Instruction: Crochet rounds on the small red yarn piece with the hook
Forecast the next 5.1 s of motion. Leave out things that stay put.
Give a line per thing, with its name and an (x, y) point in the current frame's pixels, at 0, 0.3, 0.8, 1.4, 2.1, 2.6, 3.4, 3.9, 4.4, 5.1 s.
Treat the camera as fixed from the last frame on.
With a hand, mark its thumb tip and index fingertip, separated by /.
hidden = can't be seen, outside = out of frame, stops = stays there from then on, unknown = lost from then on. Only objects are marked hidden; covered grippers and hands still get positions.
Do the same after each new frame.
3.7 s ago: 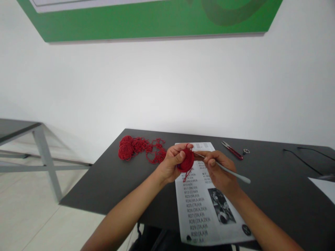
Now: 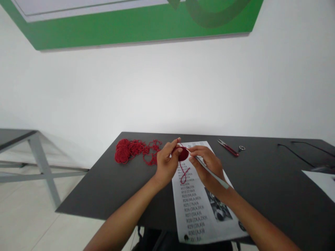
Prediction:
small round red crochet piece: (182, 153) (182, 153) (186, 158) (192, 160) (183, 162) (180, 161) (179, 158) (190, 158) (189, 160) (192, 162)
crochet hook with gray handle: (206, 168) (209, 165) (211, 155) (203, 177) (214, 168) (214, 164) (211, 160) (212, 159) (210, 166) (215, 158)
left hand: (180, 148)/(181, 139) (181, 148)/(183, 139) (186, 153)/(187, 146) (190, 154)/(190, 145) (184, 154)/(185, 145) (181, 153)/(184, 147) (178, 151)/(182, 147) (192, 155)/(189, 149) (189, 151)/(188, 144) (192, 156)/(189, 143)
right hand: (191, 158)/(190, 157) (194, 156)/(192, 153) (199, 149)/(198, 154) (191, 160)/(187, 154) (197, 161)/(191, 160) (200, 160)/(196, 161) (202, 153)/(198, 157) (199, 151)/(196, 151) (192, 155)/(190, 154) (197, 153)/(196, 151)

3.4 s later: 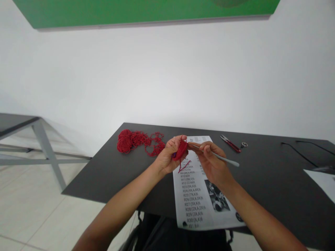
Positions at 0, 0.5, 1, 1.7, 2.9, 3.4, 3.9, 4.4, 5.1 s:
small round red crochet piece: (181, 150) (191, 151) (191, 153) (194, 155) (194, 156) (188, 152) (190, 154) (184, 146) (193, 155)
crochet hook with gray handle: (214, 154) (214, 153) (211, 160) (217, 152) (225, 150) (206, 168) (217, 164) (215, 153) (209, 166)
left hand: (181, 144)/(184, 140) (194, 148)/(191, 142) (191, 144)/(191, 138) (195, 149)/(192, 137) (194, 150)/(192, 137) (191, 150)/(193, 138) (191, 145)/(189, 137) (183, 141)/(183, 133) (196, 153)/(195, 140)
right hand: (205, 146)/(201, 150) (202, 144)/(198, 145) (194, 148)/(192, 147) (199, 147)/(199, 144) (204, 145)/(199, 148) (193, 154)/(187, 152) (197, 152)/(192, 149) (203, 146)/(199, 148) (196, 151)/(192, 148)

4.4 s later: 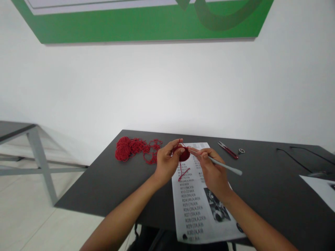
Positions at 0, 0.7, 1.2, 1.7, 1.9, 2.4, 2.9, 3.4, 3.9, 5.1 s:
small round red crochet piece: (184, 153) (193, 163) (187, 164) (181, 160) (180, 160) (192, 163) (192, 164) (190, 162) (192, 163) (190, 160)
crochet hook with gray handle: (214, 160) (209, 174) (212, 170) (214, 168) (214, 164) (213, 159) (221, 156) (220, 167) (204, 175) (216, 157)
left hand: (182, 149)/(182, 140) (195, 160)/(194, 147) (190, 155)/(189, 145) (182, 150)/(185, 143) (181, 150)/(184, 145) (196, 159)/(191, 147) (195, 159)/(191, 146) (193, 158)/(190, 146) (194, 155)/(192, 148) (191, 156)/(189, 145)
right hand: (202, 154)/(198, 155) (196, 158)/(191, 156) (194, 163)/(194, 162) (199, 162)/(198, 162) (203, 159)/(200, 161) (202, 153)/(198, 153) (207, 152)/(201, 154) (199, 161)/(195, 160) (194, 163)/(189, 157) (206, 150)/(200, 149)

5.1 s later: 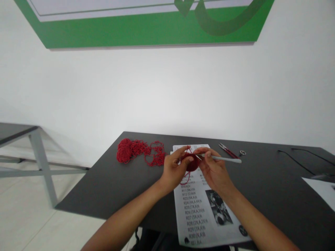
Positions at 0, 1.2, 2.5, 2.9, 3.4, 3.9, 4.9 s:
small round red crochet piece: (191, 162) (184, 163) (192, 165) (191, 166) (188, 161) (190, 162) (183, 156)
crochet hook with gray handle: (217, 158) (216, 170) (223, 162) (225, 165) (217, 175) (204, 181) (212, 163)
left hand: (192, 158)/(190, 147) (186, 153)/(187, 145) (196, 160)/(192, 149) (196, 160)/(191, 149) (190, 157)/(191, 149) (190, 157)/(191, 148) (185, 150)/(183, 141)
right hand: (206, 152)/(201, 151) (200, 163)/(197, 163) (205, 156)/(200, 157) (205, 159)/(200, 159) (197, 163)/(193, 163) (193, 164)/(188, 162) (199, 155)/(194, 157)

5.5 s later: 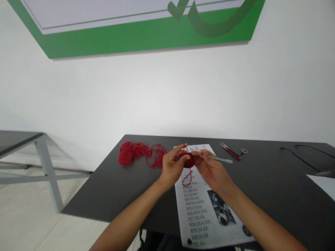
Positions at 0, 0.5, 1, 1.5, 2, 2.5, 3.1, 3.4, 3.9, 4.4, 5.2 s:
small round red crochet piece: (188, 160) (192, 165) (188, 168) (184, 163) (185, 165) (192, 165) (192, 166) (190, 164) (194, 166) (183, 157) (193, 164)
crochet hook with gray handle: (211, 158) (205, 181) (215, 172) (216, 166) (209, 161) (219, 160) (224, 165) (220, 176) (213, 179) (213, 170) (208, 182)
left hand: (189, 155)/(187, 146) (193, 158)/(192, 148) (189, 158)/(190, 146) (185, 155)/(186, 144) (186, 158)/(189, 148) (196, 161)/(191, 146) (194, 160)/(190, 147) (191, 159)/(190, 148) (194, 158)/(193, 149) (183, 151)/(183, 143) (194, 159)/(193, 149)
right hand: (203, 152)/(200, 155) (194, 164)/(189, 159) (196, 164)/(195, 165) (202, 162)/(199, 162) (204, 154)/(202, 158) (201, 155)/(198, 154) (203, 160)/(199, 160) (198, 165)/(192, 164) (196, 165)/(190, 159) (197, 159)/(193, 159) (195, 165)/(191, 160)

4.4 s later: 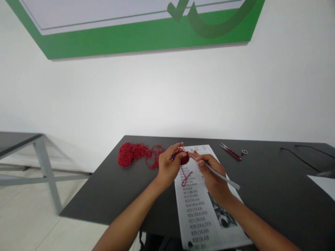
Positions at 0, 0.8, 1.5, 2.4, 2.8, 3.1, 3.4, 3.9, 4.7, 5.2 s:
small round red crochet piece: (183, 158) (193, 165) (184, 165) (186, 166) (191, 166) (191, 166) (191, 167) (190, 165) (185, 159) (187, 160)
crochet hook with gray handle: (214, 171) (208, 183) (216, 172) (212, 163) (217, 158) (219, 156) (223, 159) (220, 171) (212, 171) (213, 160)
left hand: (183, 152)/(183, 144) (194, 160)/(193, 150) (187, 157)/(188, 148) (188, 160)/(190, 152) (196, 161)/(192, 150) (196, 161)/(192, 150) (196, 162)/(192, 150) (193, 162)/(192, 150) (186, 154)/(186, 146) (189, 154)/(188, 149)
right hand: (198, 160)/(193, 160) (195, 165)/(191, 161) (197, 165)/(196, 166) (206, 155)/(204, 159) (202, 155)/(201, 154) (205, 153)/(202, 155) (203, 155)/(201, 157) (197, 163)/(194, 162) (194, 162)/(192, 161) (206, 151)/(203, 156)

